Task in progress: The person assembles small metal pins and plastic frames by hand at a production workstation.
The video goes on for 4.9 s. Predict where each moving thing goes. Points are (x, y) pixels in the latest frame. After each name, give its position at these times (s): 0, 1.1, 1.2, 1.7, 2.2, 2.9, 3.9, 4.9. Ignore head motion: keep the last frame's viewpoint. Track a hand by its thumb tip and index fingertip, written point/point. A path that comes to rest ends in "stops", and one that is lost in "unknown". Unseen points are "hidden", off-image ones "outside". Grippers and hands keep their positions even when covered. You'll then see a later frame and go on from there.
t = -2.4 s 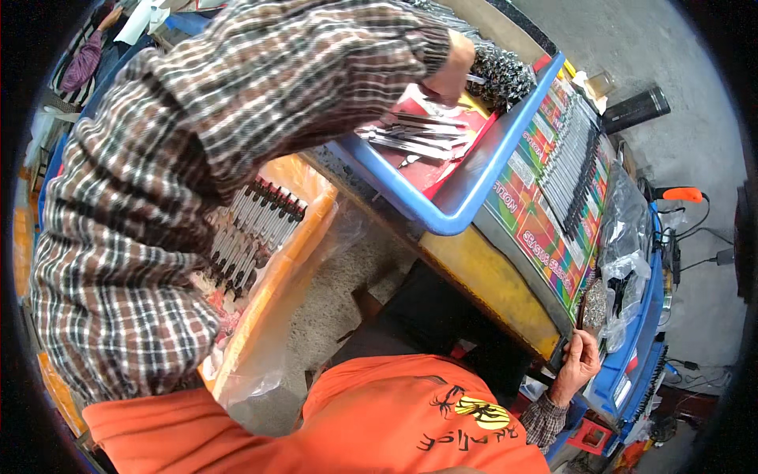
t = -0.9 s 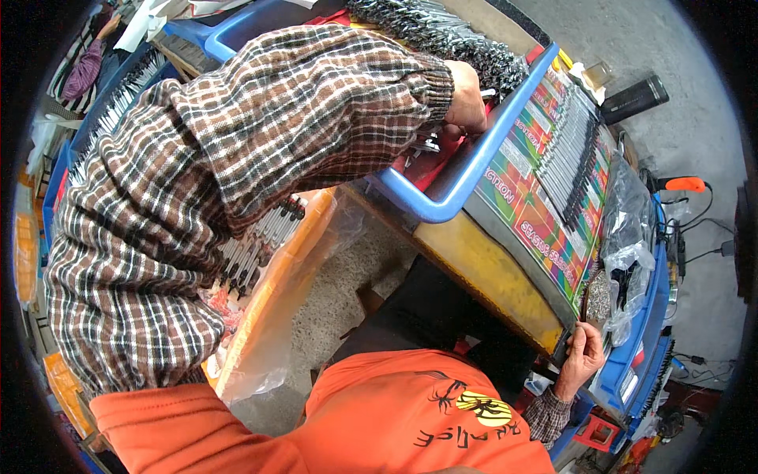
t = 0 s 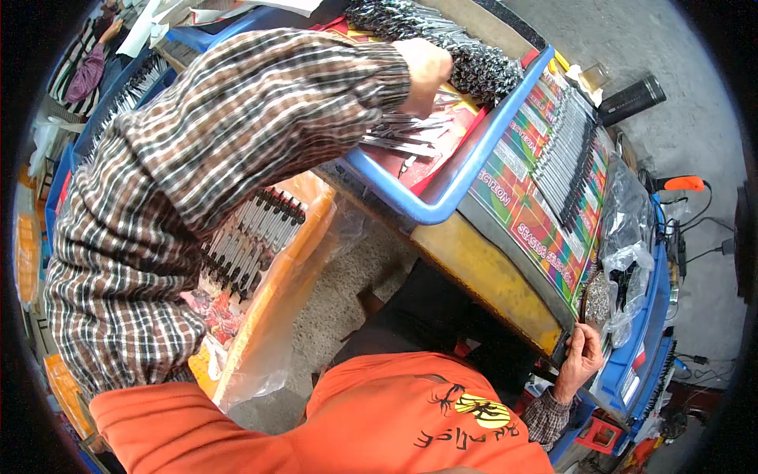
flat silver metal strip: hidden hidden hidden (446, 72) (523, 254) (553, 311) (555, 327) (565, 369)
flat silver metal strip: hidden hidden hidden hidden hidden hidden (619, 341) (585, 377)
left hand: (417, 102)/(414, 89) (434, 131)/(427, 109) (440, 121)/(430, 103) (438, 74)/(429, 72) (548, 233)/(549, 232) (568, 298)/(561, 296) (566, 321)/(560, 313) (571, 368)/(571, 362)
right hand: (578, 330)/(576, 326) (576, 328)/(575, 323) (574, 329)/(573, 324) (574, 329)/(572, 327) (570, 330)/(570, 327) (615, 355)/(617, 353) (618, 355)/(622, 346) (586, 378)/(583, 366)

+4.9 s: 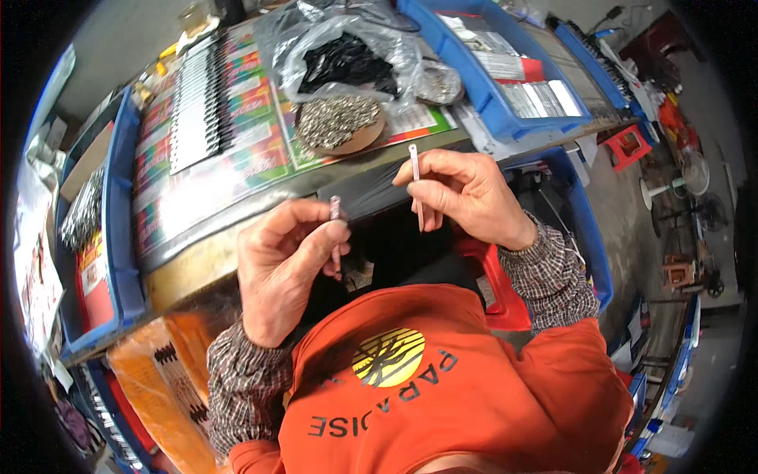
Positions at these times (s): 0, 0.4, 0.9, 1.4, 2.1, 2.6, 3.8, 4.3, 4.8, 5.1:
flat silver metal strip: (335, 233) (345, 242) (339, 237) (334, 234) (352, 239) (326, 220) (302, 224) (325, 239) (335, 253) (334, 255)
flat silver metal strip: (417, 187) (361, 242) (349, 242) (346, 241) (357, 242) (330, 222) (305, 227) (329, 242) (338, 257) (337, 258)
small black plastic piece: hidden hidden hidden hidden hidden hidden hidden (378, 178) (368, 220) (358, 228)
left hand: (338, 225)/(339, 217) (346, 236)/(351, 230) (338, 235)/(344, 227) (336, 233)/(342, 225) (350, 258)/(348, 247) (327, 227)/(320, 215) (302, 233)/(296, 226) (326, 248)/(321, 239) (335, 263)/(330, 252) (332, 263)/(329, 252)
right hand: (414, 188)/(398, 183) (359, 249)/(337, 205) (350, 250)/(325, 205) (348, 247)/(322, 206) (360, 239)/(352, 232) (342, 215)/(338, 207) (366, 62)/(368, 55) (379, 187)/(369, 166) (369, 228)/(361, 211) (363, 227)/(354, 218)

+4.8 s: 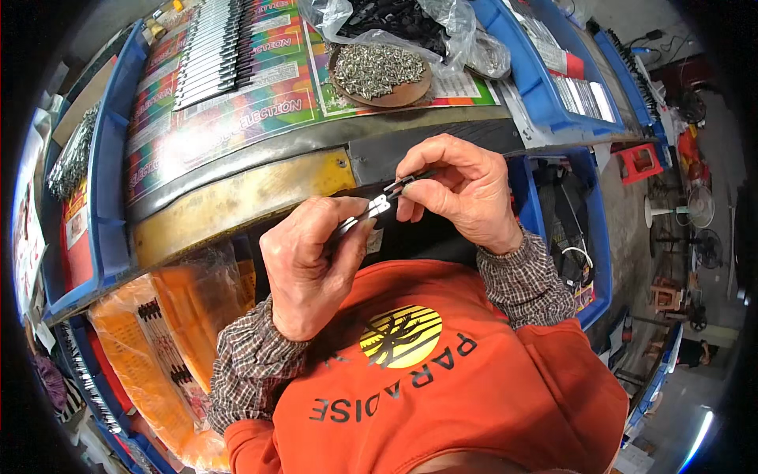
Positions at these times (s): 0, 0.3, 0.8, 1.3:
flat silver metal strip: (362, 213) (361, 216) (365, 222) (362, 236)
flat silver metal strip: (366, 218) (364, 219) (371, 223) (365, 239)
small black plastic piece: (407, 181) (395, 188) (379, 207) (372, 226)
left hand: (360, 224)/(359, 211) (356, 224)/(357, 211) (358, 231)/(357, 216) (361, 239)/(357, 231)
right hand: (408, 190)/(401, 169) (401, 188)/(392, 176) (388, 194)/(378, 192) (379, 216)/(373, 214)

